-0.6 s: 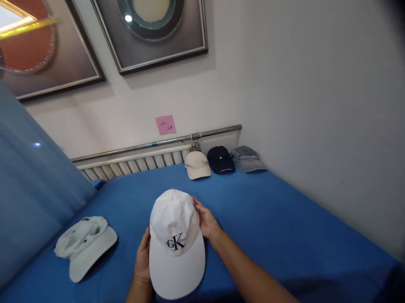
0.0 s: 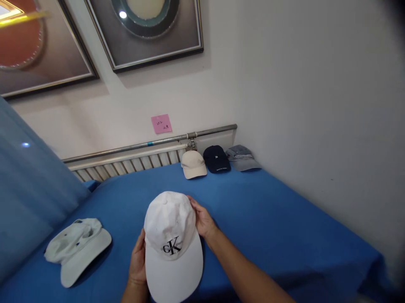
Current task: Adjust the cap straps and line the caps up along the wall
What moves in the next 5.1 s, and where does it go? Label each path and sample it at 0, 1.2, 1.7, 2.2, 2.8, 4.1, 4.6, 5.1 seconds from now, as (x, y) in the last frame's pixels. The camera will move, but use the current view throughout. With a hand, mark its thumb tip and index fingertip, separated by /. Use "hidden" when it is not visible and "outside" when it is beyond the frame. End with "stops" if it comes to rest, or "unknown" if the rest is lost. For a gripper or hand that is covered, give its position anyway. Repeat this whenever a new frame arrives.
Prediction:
white cap with CK logo: (173, 246) (178, 244) (178, 244) (163, 229) (154, 186) (172, 164) (172, 166) (167, 167)
left hand: (148, 231)/(160, 227) (154, 250)/(157, 242) (164, 274)/(164, 252) unknown
right hand: (190, 203)/(189, 197) (197, 198)/(197, 197) (197, 199)/(198, 197) (191, 205)/(188, 205) (168, 232)/(164, 230) unknown

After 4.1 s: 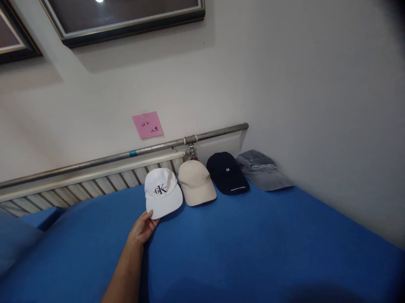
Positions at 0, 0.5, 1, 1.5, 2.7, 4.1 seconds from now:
white cap with CK logo: (163, 192) (162, 196) (157, 199) stops
left hand: (154, 211)/(154, 201) (151, 213)/(150, 211) (145, 228)/(142, 222) (118, 288)/(111, 283) outside unknown

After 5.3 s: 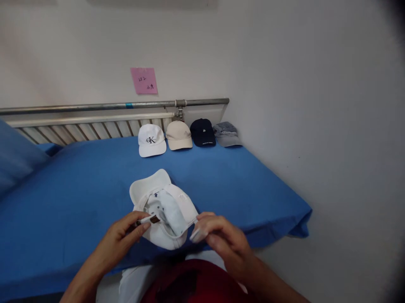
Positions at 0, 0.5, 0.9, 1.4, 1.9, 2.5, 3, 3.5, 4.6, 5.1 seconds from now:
left hand: (148, 224)/(152, 219) (144, 228)/(149, 232) (144, 236)/(149, 232) (144, 236)/(147, 238) (144, 235)/(144, 241) (143, 234)/(144, 241) (143, 231)/(144, 238) (142, 228)/(143, 231) (147, 231)/(149, 235) (148, 231)/(149, 236)
right hand: (208, 235)/(200, 236) (170, 221)/(173, 222) (166, 225)/(166, 223) (164, 226)/(164, 227) (161, 230)/(160, 232) (158, 229)/(157, 231) (158, 225)/(156, 227) (159, 225)/(157, 228) (159, 232)/(162, 232) (161, 233)/(163, 231)

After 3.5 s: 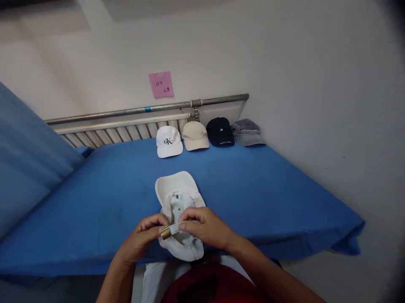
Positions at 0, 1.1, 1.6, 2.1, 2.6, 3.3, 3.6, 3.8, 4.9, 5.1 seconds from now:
left hand: (165, 227)/(166, 230) (170, 230)/(171, 234) (171, 230)/(172, 235) (172, 227)/(173, 225) (174, 242)/(166, 237) (175, 237)/(167, 230) (175, 234)/(170, 227) (175, 233)/(171, 226) (152, 228)/(152, 221) (154, 230)/(155, 222)
right hand: (181, 225)/(180, 228) (182, 232)/(185, 233) (184, 233)/(185, 232) (181, 230)/(182, 230) (181, 232)/(182, 232) (176, 230)/(180, 227) (177, 223)/(180, 226) (176, 223)/(179, 226) (168, 226)/(171, 228) (168, 227)/(170, 228)

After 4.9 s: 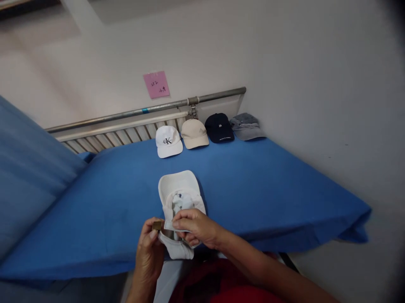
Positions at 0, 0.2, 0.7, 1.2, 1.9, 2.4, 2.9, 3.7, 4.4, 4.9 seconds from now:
left hand: (156, 228)/(156, 221) (158, 230)/(159, 222) (162, 229)/(162, 222) (164, 227)/(164, 221) (169, 228)/(166, 223) (169, 234)/(172, 228) (172, 238)/(171, 236) (171, 241)/(170, 237) (176, 240)/(174, 238) (170, 219)/(173, 222)
right hand: (172, 225)/(175, 227) (172, 226)/(174, 227) (173, 226)/(178, 226) (172, 226)/(176, 229) (174, 226)/(175, 226) (181, 232)/(177, 224) (181, 237)/(177, 229) (183, 243)/(177, 229) (183, 242)/(178, 232) (193, 248)/(180, 229)

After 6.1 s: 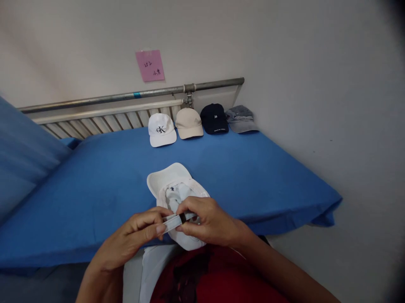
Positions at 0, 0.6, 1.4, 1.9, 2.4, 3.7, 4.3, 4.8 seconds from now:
left hand: (164, 224)/(160, 241) (183, 220)/(184, 227) (182, 227)/(178, 238) (181, 225)/(175, 238) (176, 223)/(183, 210) (187, 218)/(191, 214) (184, 204)/(186, 194) (189, 207)/(189, 196)
right hand: (181, 226)/(177, 219) (181, 225)/(173, 218) (183, 226)/(183, 228) (183, 225)/(186, 230) (194, 210)/(191, 213) (191, 222)/(193, 222) (193, 210)/(188, 212) (195, 210)/(197, 215)

